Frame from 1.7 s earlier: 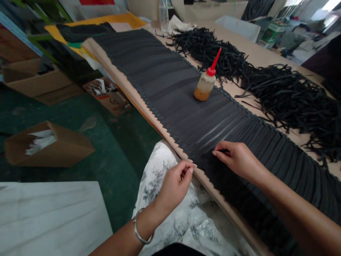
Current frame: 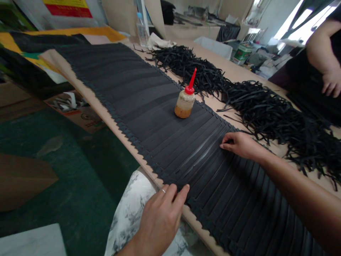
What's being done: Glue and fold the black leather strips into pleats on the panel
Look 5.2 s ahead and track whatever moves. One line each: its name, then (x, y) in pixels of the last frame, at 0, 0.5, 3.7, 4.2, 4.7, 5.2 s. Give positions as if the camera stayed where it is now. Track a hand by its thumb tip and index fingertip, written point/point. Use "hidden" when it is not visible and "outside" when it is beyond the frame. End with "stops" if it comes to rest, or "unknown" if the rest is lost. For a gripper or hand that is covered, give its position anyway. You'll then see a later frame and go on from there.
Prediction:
black leather strip: (205, 166) (208, 158) hidden hidden hidden hidden
black leather strip: hidden hidden hidden hidden outside (204, 232)
right hand: (222, 146)/(223, 146) (230, 133)/(232, 134) unknown

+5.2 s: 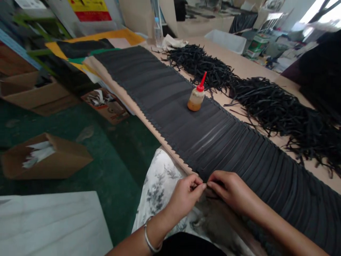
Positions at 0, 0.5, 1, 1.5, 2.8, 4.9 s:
black leather strip: (207, 186) (194, 160) (197, 155) (205, 147) (209, 140) hidden
left hand: (205, 185)/(204, 190) (186, 165)/(188, 167) (187, 167)/(193, 160) (187, 166)/(194, 156) (184, 164)/(193, 155) (226, 188)/(217, 192)
right hand: (208, 185)/(207, 188) (201, 155)/(202, 157) (203, 150)/(204, 151) (214, 138)/(216, 139) (230, 122)/(231, 122) (228, 189)/(224, 188)

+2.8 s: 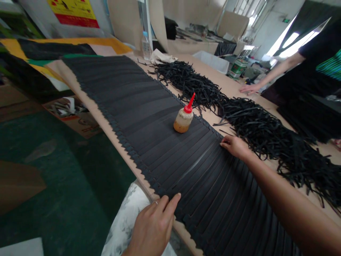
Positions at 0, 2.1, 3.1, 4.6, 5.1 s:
black leather strip: hidden (226, 251) (178, 189) (194, 164) hidden
left hand: (167, 210)/(180, 195) outside (163, 210)/(172, 197) (160, 204)/(173, 190) unknown
right hand: (222, 144)/(223, 145) outside/(222, 252) (184, 182)/(184, 183) (217, 139)/(219, 140) (249, 226)/(245, 209)

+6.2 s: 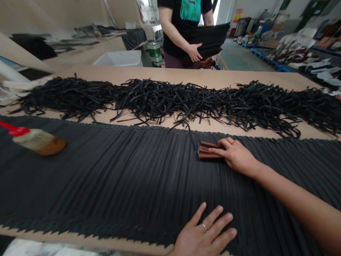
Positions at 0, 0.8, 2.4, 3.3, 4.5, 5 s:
brown pressing block: (209, 150) (210, 133) (81, 154) (43, 154) hidden (45, 188)
left hand: (222, 249)/(235, 233) (223, 241)/(236, 233) (141, 234)/(149, 218) (88, 230)/(85, 211) (126, 153)/(136, 144) (148, 141)/(158, 133)
right hand: (221, 155)/(206, 150) (219, 137)/(208, 134) (143, 155)/(130, 149) (108, 152)/(97, 149) unknown

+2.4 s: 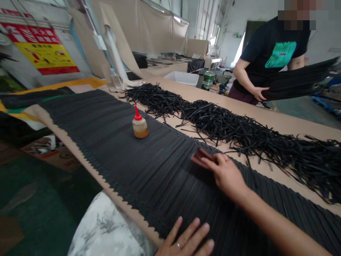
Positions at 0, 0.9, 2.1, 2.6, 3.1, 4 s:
brown pressing block: (202, 158) (160, 141) hidden (186, 176) (212, 218) outside
left hand: outside/(212, 244) (147, 216)/(154, 197) (197, 163)/(203, 157) (213, 159)/(219, 155) (216, 163)/(221, 158) (269, 203)/(276, 198)
right hand: (212, 171)/(200, 161) (177, 153)/(169, 147) unknown

